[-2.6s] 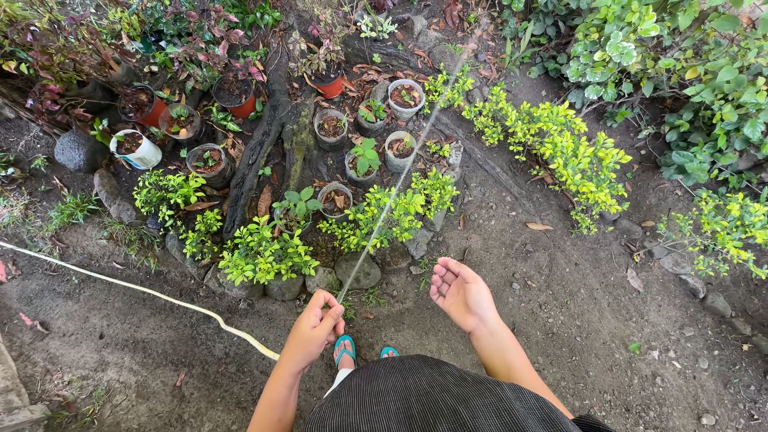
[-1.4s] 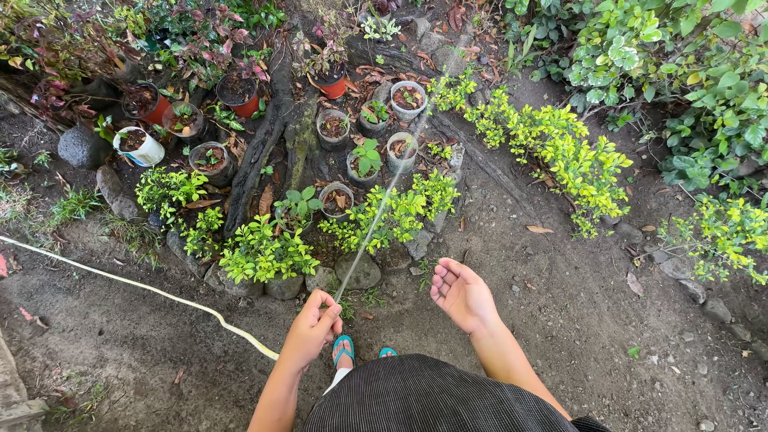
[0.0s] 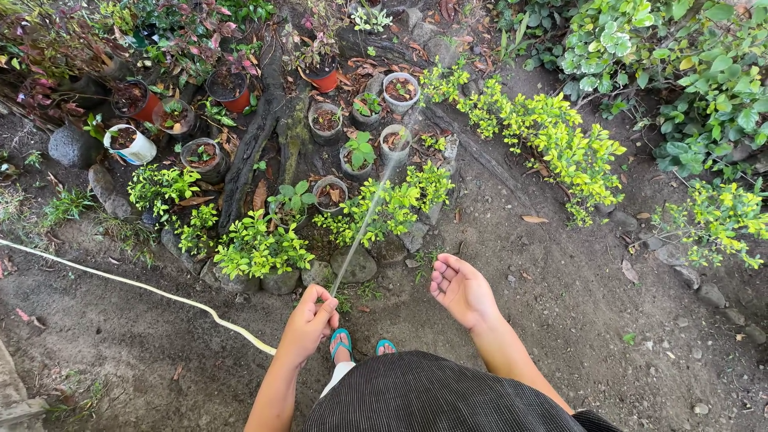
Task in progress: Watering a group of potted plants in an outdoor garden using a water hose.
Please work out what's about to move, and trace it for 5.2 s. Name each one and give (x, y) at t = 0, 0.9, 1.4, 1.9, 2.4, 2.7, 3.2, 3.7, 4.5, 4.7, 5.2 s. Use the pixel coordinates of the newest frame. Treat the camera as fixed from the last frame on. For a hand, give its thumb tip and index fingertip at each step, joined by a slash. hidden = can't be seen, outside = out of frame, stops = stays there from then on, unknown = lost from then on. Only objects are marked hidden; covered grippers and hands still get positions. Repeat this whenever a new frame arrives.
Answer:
pale yellow garden hose: (168, 295) (166, 301) (131, 305) (124, 331) (194, 357) (276, 381) (382, 416) (328, 424) outside outside (190, 415)
left hand: (333, 300)/(331, 305) (338, 313)/(335, 317) (335, 306)/(328, 306) (361, 306)/(352, 302) (431, 299)/(421, 285) (528, 275)/(515, 265) (557, 307)/(544, 299) (469, 426)/(467, 425) (429, 422)/(427, 422) (413, 410)/(412, 412) (340, 408)/(339, 408)
right hand: (452, 258)/(442, 258) (456, 265)/(446, 267) (388, 312)/(381, 308) (357, 369)/(344, 362) (409, 339)/(402, 336) (491, 326)/(481, 327) (575, 366)/(555, 363) (585, 353)/(564, 346) (587, 337)/(565, 334) (560, 318)/(540, 316) (490, 299)/(472, 295)

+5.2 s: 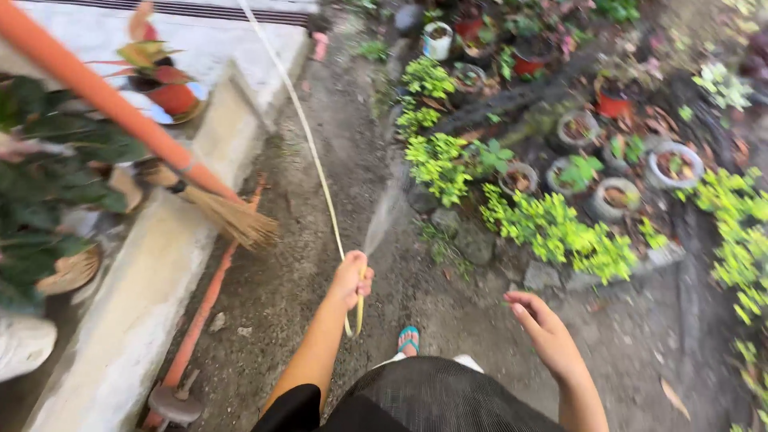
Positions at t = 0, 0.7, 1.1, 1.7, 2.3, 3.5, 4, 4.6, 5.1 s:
pale yellow garden hose: (318, 166) (322, 175) (325, 167) (326, 160) (330, 174) (334, 170) (333, 174) (330, 167) (332, 163)
left hand: (364, 258)/(364, 258) (369, 258)/(369, 260) (371, 250)/(370, 252) (371, 240)/(371, 243) (391, 269)/(390, 271) (401, 265)/(400, 267) (396, 274)/(395, 275) (368, 245)/(368, 247) (370, 240)/(370, 242)
right hand: (518, 308)/(510, 296) (498, 299)/(494, 288) (507, 301)/(502, 290) (512, 301)/(506, 289) (509, 300)/(503, 289) stops

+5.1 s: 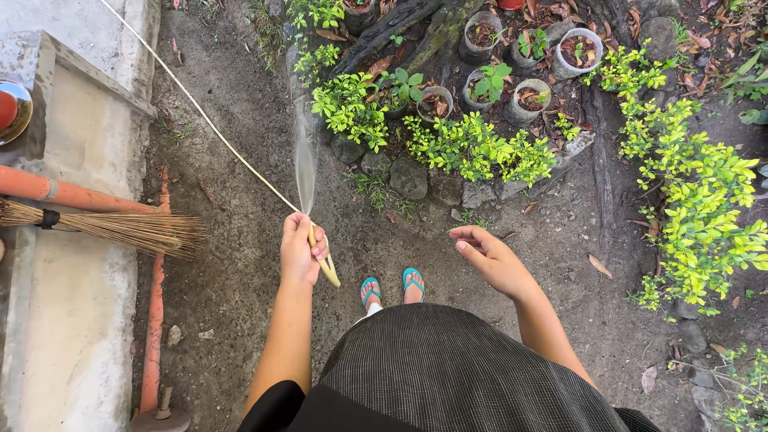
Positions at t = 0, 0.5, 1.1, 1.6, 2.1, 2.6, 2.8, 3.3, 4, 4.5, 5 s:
left hand: (305, 217)/(306, 220) (312, 221)/(311, 224) (338, 249)/(337, 251) (317, 237)/(317, 239) (314, 228)/(314, 230) (321, 225)/(321, 228) (324, 226)/(323, 228) (324, 226)/(324, 227) (333, 227)/(332, 228) (341, 228)/(340, 231) (345, 231)/(344, 232)

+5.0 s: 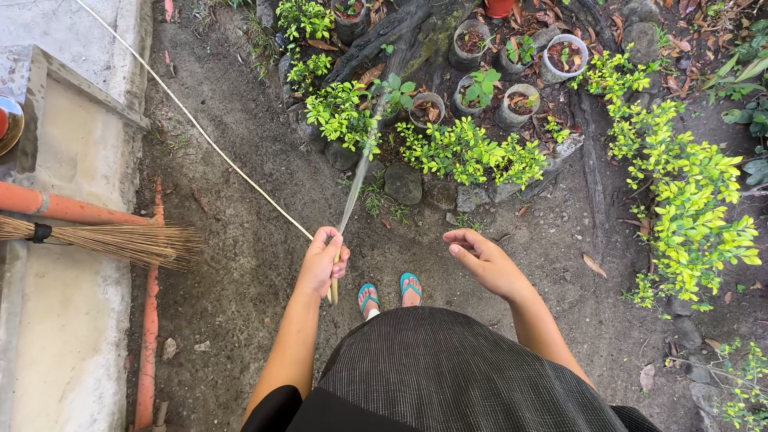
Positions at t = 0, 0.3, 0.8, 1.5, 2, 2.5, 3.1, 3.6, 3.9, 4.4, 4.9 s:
left hand: (339, 237)/(338, 238) (333, 239)/(331, 241) (332, 242)/(331, 245) (333, 247)/(332, 251) (339, 250)/(337, 253) (341, 247)/(339, 251) (341, 248)/(339, 252) (329, 256)/(328, 259) (314, 251)/(313, 253) (352, 264)/(351, 267) (358, 252)/(356, 254)

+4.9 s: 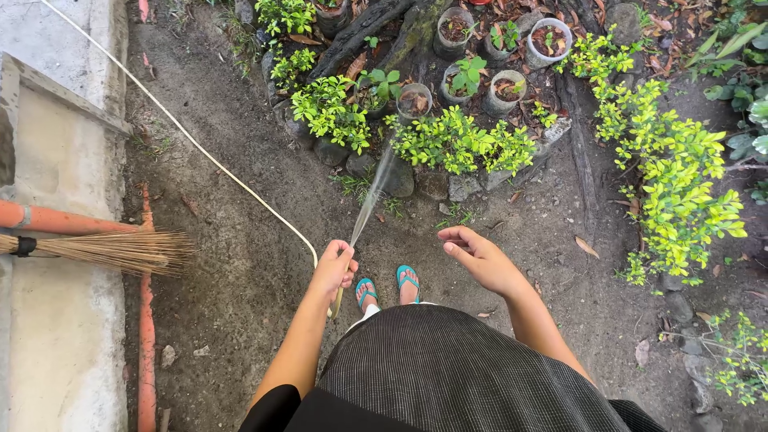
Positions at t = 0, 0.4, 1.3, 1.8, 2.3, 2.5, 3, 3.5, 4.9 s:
pale yellow garden hose: (216, 163) (203, 162) (217, 179) (246, 197) (268, 216) (272, 219) (277, 211) (263, 205) (224, 201)
left hand: (351, 248)/(349, 251) (346, 252)/(344, 255) (354, 270)/(351, 272) (393, 287)/(391, 287) (400, 305)/(398, 307) (413, 312)/(410, 310) (421, 311)/(418, 311) (397, 306)/(394, 307) (382, 295)/(379, 296)
right hand: (447, 247)/(440, 235) (438, 259)/(434, 246) (434, 288)/(432, 274) (483, 310)/(478, 294) (524, 336)/(516, 318) (535, 342)/(525, 323) (538, 345)/(528, 327) (524, 337)/(515, 318) (512, 296)/(499, 283)

